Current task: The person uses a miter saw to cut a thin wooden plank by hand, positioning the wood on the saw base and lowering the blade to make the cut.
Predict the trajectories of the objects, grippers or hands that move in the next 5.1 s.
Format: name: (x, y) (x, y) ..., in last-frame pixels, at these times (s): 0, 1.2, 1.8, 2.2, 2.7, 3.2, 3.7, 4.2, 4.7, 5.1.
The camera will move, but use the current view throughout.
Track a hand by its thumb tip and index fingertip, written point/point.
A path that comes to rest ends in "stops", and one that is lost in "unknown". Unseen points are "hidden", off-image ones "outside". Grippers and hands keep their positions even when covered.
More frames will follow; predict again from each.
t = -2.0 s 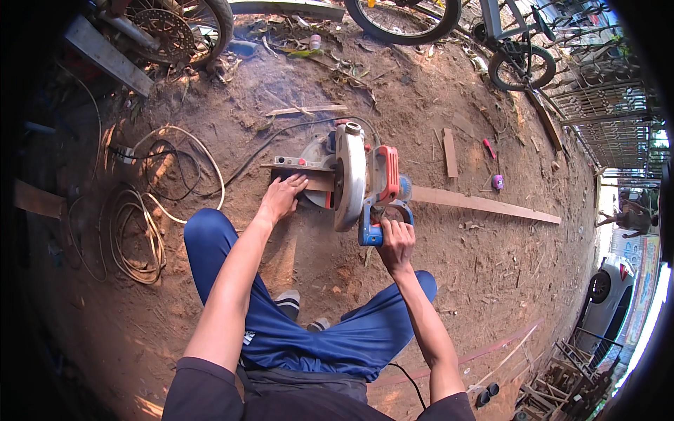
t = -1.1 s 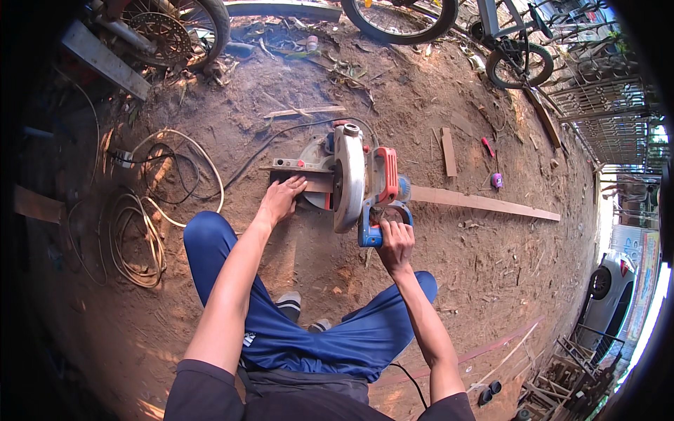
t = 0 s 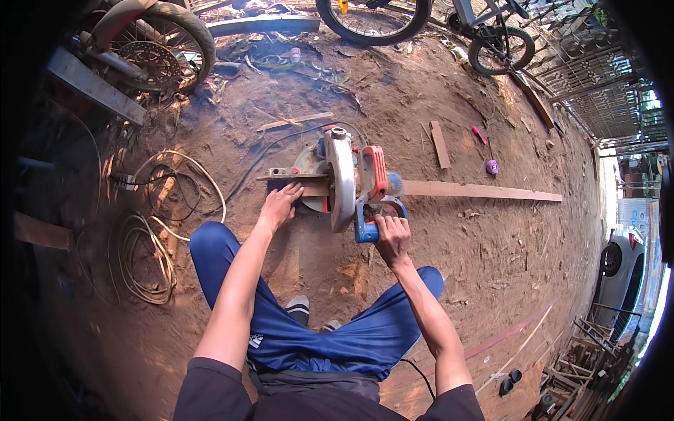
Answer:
miter saw with blue handle: (355, 181) (354, 180) (354, 180) (354, 180) (354, 178) (356, 175) (357, 168) stops
long thin wooden plank: (423, 188) (422, 189) (422, 188) (421, 189) (423, 189) (427, 189) (444, 192) (461, 196) stops
right hand: (378, 224)/(377, 217) (377, 228)/(378, 218) (378, 227)/(378, 219) (379, 224)/(377, 218) (379, 225)/(378, 216) (387, 216)/(384, 205) (392, 204)/(389, 188) (385, 200)/(393, 178) (383, 193)/(394, 173) (382, 192)/(395, 173)

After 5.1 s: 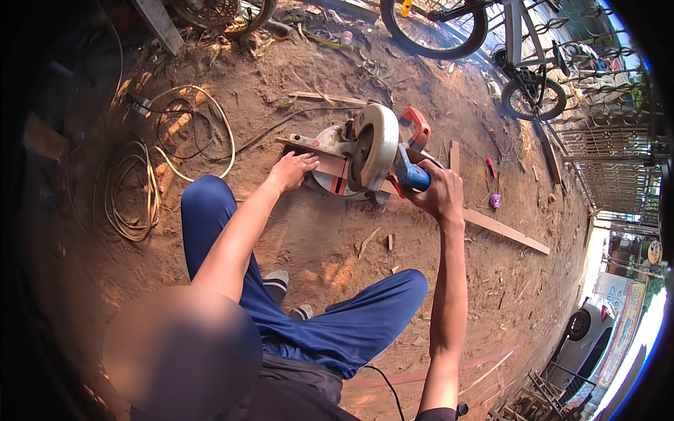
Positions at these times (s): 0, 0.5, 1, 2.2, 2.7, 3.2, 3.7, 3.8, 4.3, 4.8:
long thin wooden plank: (469, 216) (469, 214) (469, 214) (471, 216) (467, 215) (417, 205) (401, 191) stops
left hand: (299, 176)/(318, 162) (306, 170)/(316, 161) (307, 165)/(312, 159) (307, 167)/(307, 164) (308, 168)/(316, 153) (299, 174)/(305, 160) (262, 161)/(265, 145) (253, 163)/(258, 147) (262, 160)/(271, 142) (266, 163)/(274, 144)

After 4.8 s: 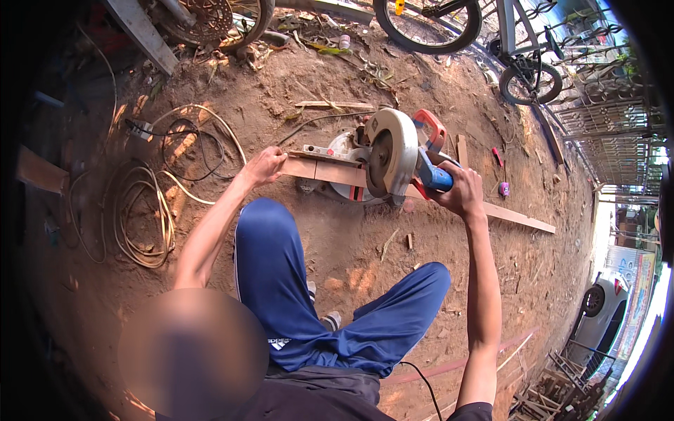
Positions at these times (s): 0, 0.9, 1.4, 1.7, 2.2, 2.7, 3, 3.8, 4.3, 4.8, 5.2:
long thin wooden plank: (412, 193) (412, 193) (413, 192) (411, 192) (407, 190) (409, 191) (408, 190) (403, 189) (481, 203) (483, 201) (458, 195)
left hand: (280, 176)/(286, 156) (311, 182)/(286, 156) (311, 180)/(282, 151) (310, 181)/(281, 150) (307, 177)/(278, 152) (308, 176)/(279, 151) (306, 175)/(278, 150) (328, 187)/(343, 174) (333, 184)/(341, 178) stops
right hand: (425, 189)/(437, 174) (425, 188)/(437, 172) (425, 189)/(438, 173) (424, 189)/(437, 173) (423, 190)/(436, 170) (425, 191)/(437, 171) (423, 191)/(435, 169) (425, 190)/(436, 172) (423, 198)/(435, 182) (434, 194)/(434, 172) (427, 213)/(425, 183)

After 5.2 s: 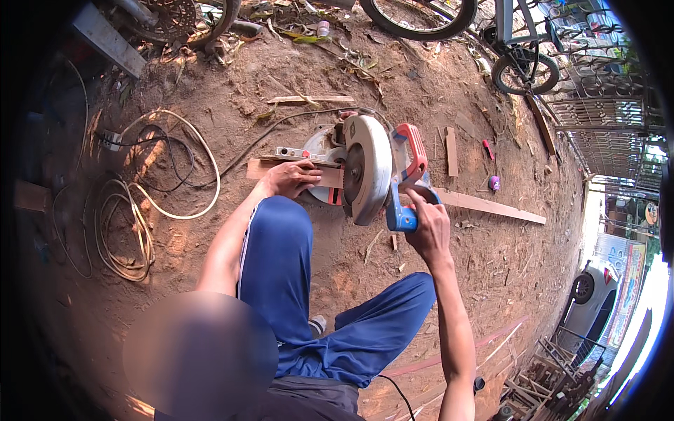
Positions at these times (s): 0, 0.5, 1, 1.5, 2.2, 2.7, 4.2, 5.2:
long thin wooden plank: (444, 197) (428, 195) (426, 194) (427, 195) (431, 196) (422, 190) (432, 196) (436, 195)
left hand: (312, 188)/(319, 181) (311, 187)/(320, 180) (312, 187)/(320, 181) (306, 185)/(315, 179) (295, 156)/(294, 150) (295, 163)/(234, 154) (298, 172)/(255, 158) (295, 170)/(256, 156)
right hand: (410, 220)/(409, 190) (396, 229)/(395, 207) (392, 229)/(393, 207) (398, 224)/(398, 198) (401, 206)/(399, 188) (398, 203)/(394, 186) (406, 213)/(403, 201) (407, 210)/(406, 200)

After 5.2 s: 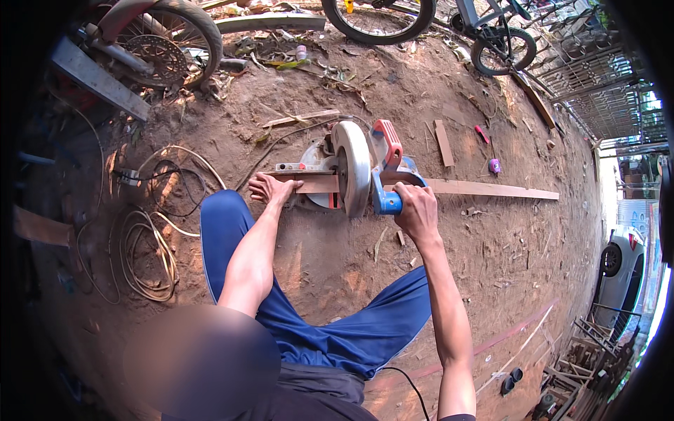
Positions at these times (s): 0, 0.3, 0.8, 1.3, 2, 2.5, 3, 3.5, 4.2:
right hand: (400, 201)/(397, 192) (401, 203)/(396, 194) (395, 201)/(394, 197) (392, 210)/(389, 204) (389, 217)/(387, 210) stops

